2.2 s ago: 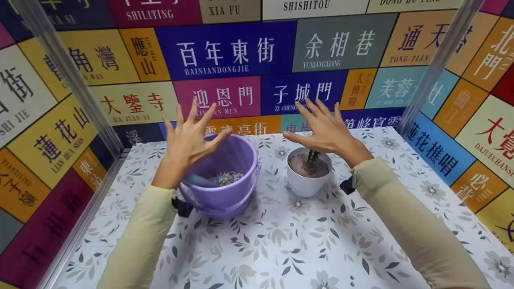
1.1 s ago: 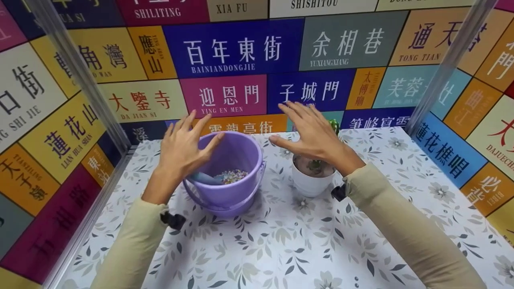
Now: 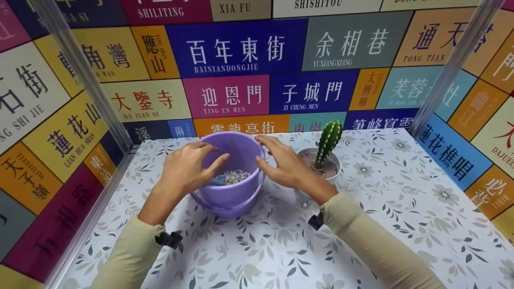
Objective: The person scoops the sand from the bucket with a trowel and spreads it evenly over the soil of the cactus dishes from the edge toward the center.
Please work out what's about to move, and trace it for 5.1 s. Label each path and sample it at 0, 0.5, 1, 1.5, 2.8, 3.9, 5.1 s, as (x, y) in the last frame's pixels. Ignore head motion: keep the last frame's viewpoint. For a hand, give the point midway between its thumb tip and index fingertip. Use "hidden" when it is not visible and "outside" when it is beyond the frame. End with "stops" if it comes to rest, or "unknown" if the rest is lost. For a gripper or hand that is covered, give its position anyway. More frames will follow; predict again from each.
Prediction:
light blue trowel: (217, 180) (217, 180) (222, 176) (222, 175) (219, 172) (223, 171) (227, 169)
left hand: (228, 150) (227, 166) (219, 174) (214, 161) (212, 166) (216, 167) (220, 166)

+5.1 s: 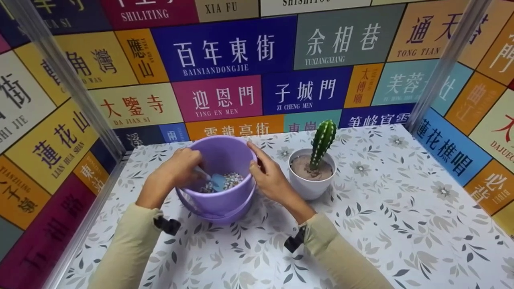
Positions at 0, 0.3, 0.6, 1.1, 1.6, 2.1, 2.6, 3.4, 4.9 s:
light blue trowel: (213, 179) (215, 180) (215, 179) (219, 176) (220, 170) (218, 167) (219, 161) (222, 154) (264, 153)
left hand: (212, 172) (214, 175) (214, 174) (217, 171) (214, 167) (211, 165) (212, 160) (215, 154) (260, 150)
right hand: (255, 148) (254, 148) (254, 148) (255, 148) (255, 148) (256, 148) (258, 151) (303, 154) (326, 161)

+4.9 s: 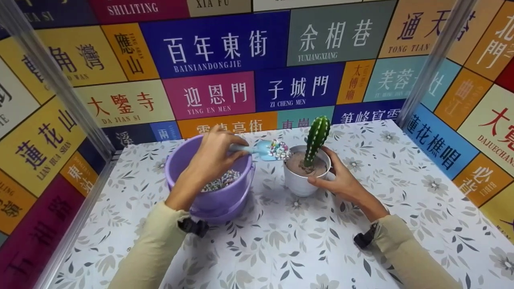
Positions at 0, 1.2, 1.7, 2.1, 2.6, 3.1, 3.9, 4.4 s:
light blue trowel: (259, 150) (267, 152) (268, 152) (267, 152) (268, 153) (268, 153) (271, 153) (269, 148)

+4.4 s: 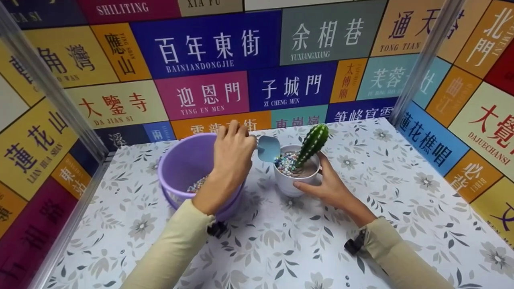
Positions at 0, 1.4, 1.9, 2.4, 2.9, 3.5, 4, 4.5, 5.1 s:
light blue trowel: (263, 148) (250, 136) (227, 141) (215, 146) (207, 150) (204, 157) (195, 173) (198, 180) (200, 179)
left hand: (251, 142) (241, 134) (218, 142) (205, 147) (198, 153) (194, 158) (188, 167) (193, 162) (193, 166)
right hand: (310, 160) (314, 156) (330, 140) (308, 144) (260, 155) (241, 151) stops

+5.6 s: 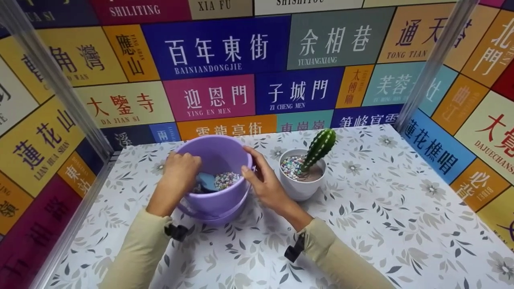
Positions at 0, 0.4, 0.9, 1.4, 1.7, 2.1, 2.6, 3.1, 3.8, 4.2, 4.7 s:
light blue trowel: (205, 180) (208, 180) (213, 179) (216, 177) (215, 173) (214, 170) (214, 164) (215, 160) (230, 159) (240, 157) (252, 157)
left hand: (201, 169) (203, 172) (211, 175) (211, 173) (209, 170) (206, 168) (206, 164) (208, 160) (223, 159) (233, 157) (246, 156)
right hand: (249, 154) (249, 154) (249, 154) (249, 154) (250, 154) (251, 153) (252, 154) (261, 162) (301, 166) (328, 160) (327, 158)

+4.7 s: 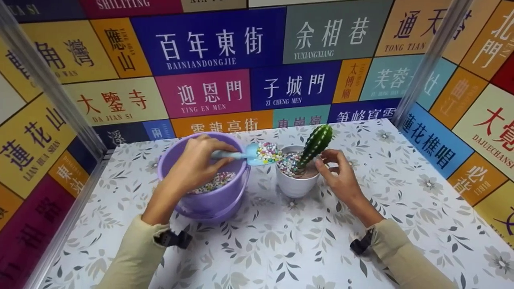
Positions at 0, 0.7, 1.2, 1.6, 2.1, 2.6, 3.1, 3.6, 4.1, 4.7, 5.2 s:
light blue trowel: (247, 155) (260, 155) (262, 156) (262, 157) (262, 157) (263, 156) (265, 157) (267, 158) (273, 157) (278, 155) (273, 152)
left hand: (241, 154) (253, 153) (257, 152) (258, 153) (259, 153) (261, 151) (261, 153) (263, 153) (266, 151) (269, 148) (264, 143)
right hand: (324, 154) (316, 163) (315, 163) (313, 162) (313, 163) (316, 163) (316, 163) (319, 162) (313, 165) stops

